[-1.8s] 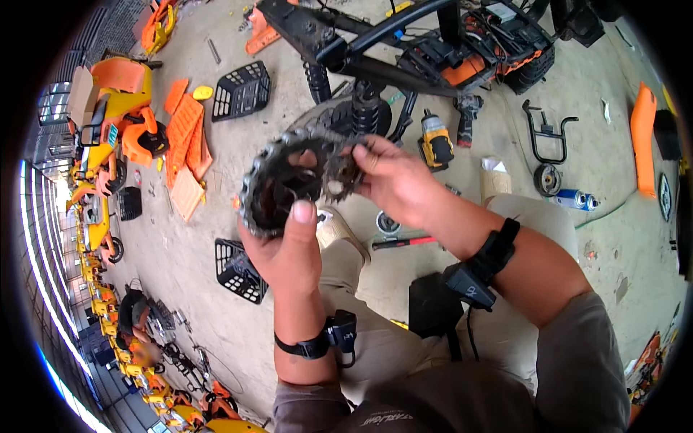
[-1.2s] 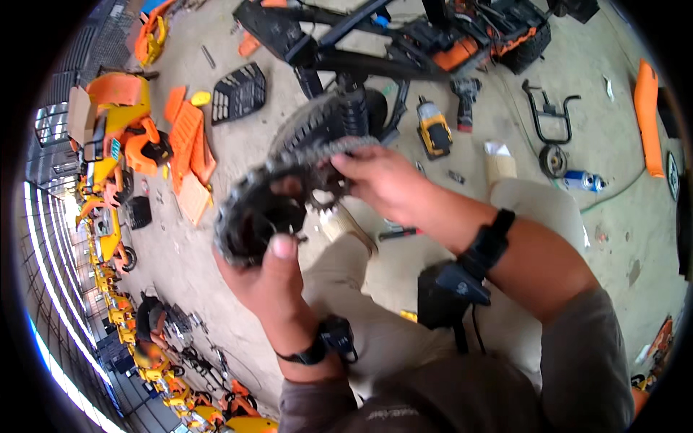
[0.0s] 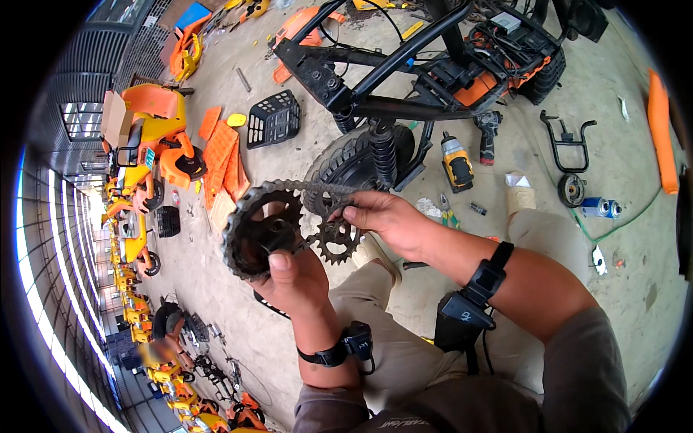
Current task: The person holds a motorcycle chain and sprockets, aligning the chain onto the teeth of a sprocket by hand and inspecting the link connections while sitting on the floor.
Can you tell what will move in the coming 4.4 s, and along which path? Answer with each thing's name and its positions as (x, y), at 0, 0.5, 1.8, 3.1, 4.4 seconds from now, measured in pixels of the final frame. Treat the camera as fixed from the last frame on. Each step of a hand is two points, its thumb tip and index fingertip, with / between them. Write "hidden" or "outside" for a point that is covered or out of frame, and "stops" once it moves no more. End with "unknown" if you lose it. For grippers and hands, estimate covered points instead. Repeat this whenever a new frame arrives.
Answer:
large black sprocket: (265, 231) (271, 225) (277, 221) (278, 209) (301, 201)
small rusty sprocket: (337, 237) (337, 222) (335, 216) (340, 194) (369, 177)
metal roller chain: (272, 186) (275, 179) (283, 174) (285, 164) (299, 161)
left hand: (278, 258)/(245, 213) (278, 259)/(239, 209) (280, 250)/(257, 201) (276, 232)/(254, 196) (308, 207)/(288, 190)
right hand: (344, 212)/(334, 215) (353, 210)/(339, 204) (351, 202)/(341, 201) (360, 182)/(353, 183) (382, 171)/(376, 166)

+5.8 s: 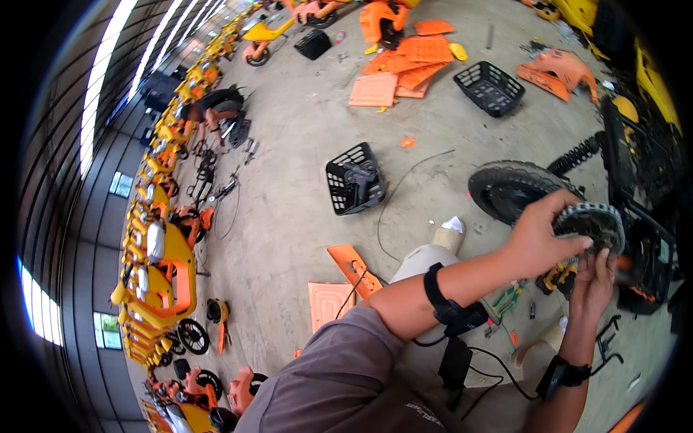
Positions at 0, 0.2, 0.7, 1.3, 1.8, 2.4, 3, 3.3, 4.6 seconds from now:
large black sprocket: (583, 225) (563, 221) (556, 224) (548, 226) (550, 227) (552, 232) (548, 240) (548, 236) (573, 239)
small rusty sprocket: (601, 236) (592, 241) (581, 243) (580, 240) (582, 240) (581, 246) (582, 245) (580, 238) (601, 236)
metal roller chain: (587, 208) (581, 205) (573, 213) (572, 214) (573, 214) (575, 217) (574, 224) (576, 220) (598, 220)
left hand: (584, 247)/(579, 210) (570, 241)/(564, 204) (557, 245)/(554, 209) (545, 258)/(557, 222) (552, 253)/(561, 221) (554, 253)/(559, 226) (550, 268)/(559, 232) (549, 266)/(558, 226) (570, 274)/(585, 235)
right hand: (605, 250)/(605, 237) (601, 249)/(601, 240) (597, 249)/(597, 236) (594, 245)/(592, 234) (595, 245)/(594, 234) (594, 249)/(593, 237) (597, 248)/(602, 229) (594, 243)/(603, 221) (610, 241)/(618, 227)

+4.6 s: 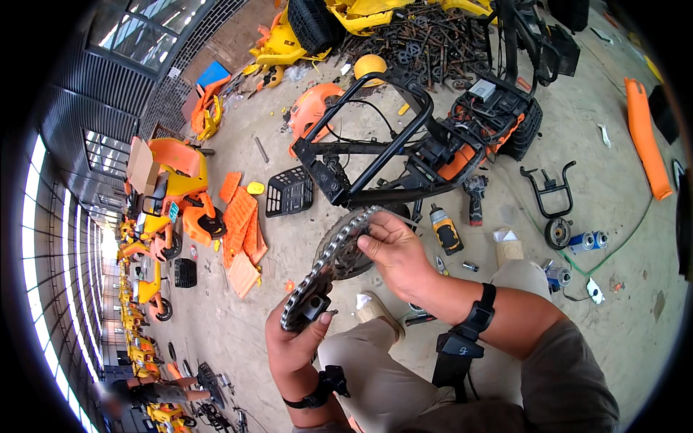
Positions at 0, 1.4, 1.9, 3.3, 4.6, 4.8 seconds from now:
large black sprocket: (309, 302) (308, 302) (312, 303) (299, 311) (302, 284) (306, 278)
small rusty sprocket: (351, 249) (357, 255) hidden (397, 280) (366, 310) (355, 292)
metal roller chain: (323, 260) (319, 257) (320, 276) (298, 310) (307, 253) (314, 246)
left hand: (334, 314)/(320, 284) (334, 313)/(315, 282) (330, 308)/(320, 287) (312, 320)/(302, 297) (321, 294)/(299, 261) (324, 291)/(297, 254)
right hand: (361, 240)/(359, 221) (386, 241)/(387, 245) (421, 200)/(419, 205) (400, 284)/(402, 271) (377, 298)/(370, 295) (371, 285)/(362, 281)

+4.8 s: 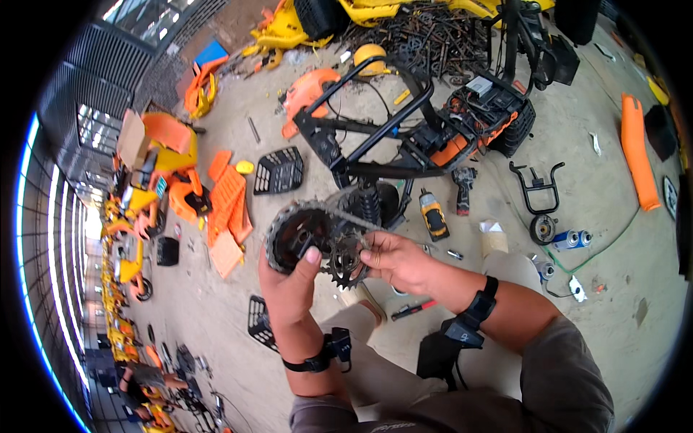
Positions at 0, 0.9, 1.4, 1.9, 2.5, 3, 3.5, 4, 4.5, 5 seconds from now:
large black sprocket: (300, 237) (290, 227) (290, 227) (287, 229) (284, 235) (287, 232) (289, 230) (289, 229) (286, 226) (293, 233)
small rusty sprocket: (345, 260) (335, 244) (334, 246) (333, 247) (332, 238) (338, 225) (342, 223) (342, 222) (342, 224) (343, 216)
left hand: (318, 249)/(293, 213) (301, 238)/(281, 208) (300, 237)/(280, 209) (301, 238)/(280, 211) (298, 244)/(277, 216) (292, 243)/(276, 210) (293, 242)/(278, 209) (293, 240)/(277, 209) (285, 238)/(273, 208) (301, 245)/(281, 212)
right hand: (362, 253)/(353, 250) (350, 239)/(343, 237) unknown

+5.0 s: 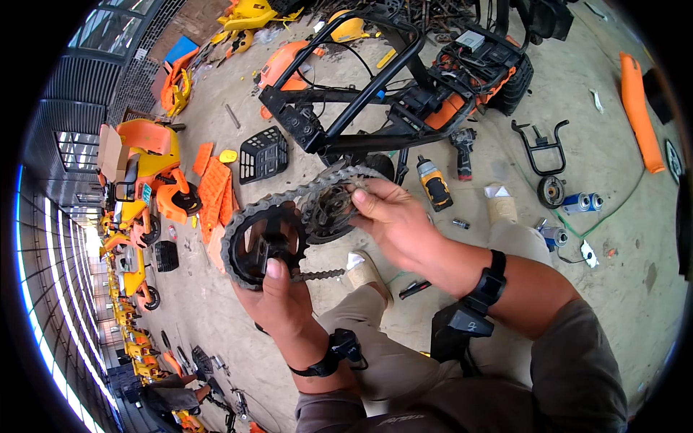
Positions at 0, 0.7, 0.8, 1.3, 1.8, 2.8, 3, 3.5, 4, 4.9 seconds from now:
large black sprocket: (266, 245) (252, 233) (251, 229) (262, 228) (269, 223) (270, 220) (271, 220) (273, 220) (280, 217) (280, 216)
small rusty sprocket: (330, 207) (325, 201) (329, 194) (334, 193) (341, 190) (342, 187) (343, 188) (345, 188) (351, 183) (351, 182)
metal roller chain: (281, 196) (272, 184) (271, 180) (277, 177) (284, 174) (282, 171) (281, 172) (282, 173) (289, 169) (290, 168)
left hand: (276, 263)/(250, 217) (254, 253)/(237, 208) (254, 252)/(235, 207) (267, 249)/(238, 204) (276, 246)/(245, 201) (268, 237)/(253, 198) (271, 235)/(253, 198) (272, 237)/(255, 197) (277, 235)/(260, 196) (279, 232)/(269, 192)
right hand: (357, 194)/(348, 193) (352, 178)/(341, 180) (355, 174)/(343, 176) (363, 171)/(353, 175) (373, 169)/(365, 174) (368, 181)/(363, 180) (370, 182)/(359, 180) (364, 184)/(351, 174) (369, 180)/(356, 171) (372, 177)/(365, 172)

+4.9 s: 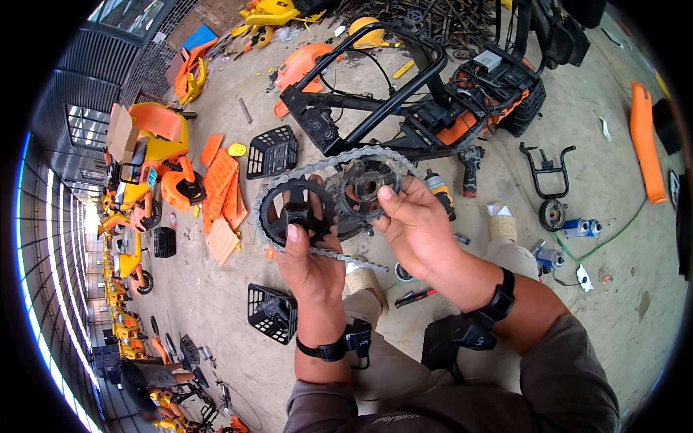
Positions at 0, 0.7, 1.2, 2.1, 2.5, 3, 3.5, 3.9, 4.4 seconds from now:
large black sprocket: (297, 213) (301, 216) (307, 214) (310, 210) (319, 205) (324, 205) (327, 215) (320, 249) (302, 266)
small rusty sprocket: (367, 188) (374, 186) (376, 181) (378, 178) (385, 174) (394, 166) (401, 173) (385, 200) (362, 227)
metal roller chain: (311, 168) (313, 169) (317, 169) (320, 163) (331, 159) (334, 155) (342, 167) (331, 205) (320, 232)
left hand: (296, 229)/(286, 189) (306, 229)/(286, 189) (312, 229)/(290, 190) (312, 223)/(298, 185) (325, 217)/(309, 184) (339, 233)/(308, 186) (263, 233)/(297, 189) (294, 254)/(290, 218) (323, 261)/(305, 237)
right hand: (388, 186)/(382, 180) (373, 198)/(381, 173) (369, 201)/(381, 171) (356, 208)/(383, 167) (362, 199)/(390, 163) (367, 197)/(402, 147) (376, 205)/(406, 150) (363, 232)/(390, 172) (345, 258)/(363, 200)

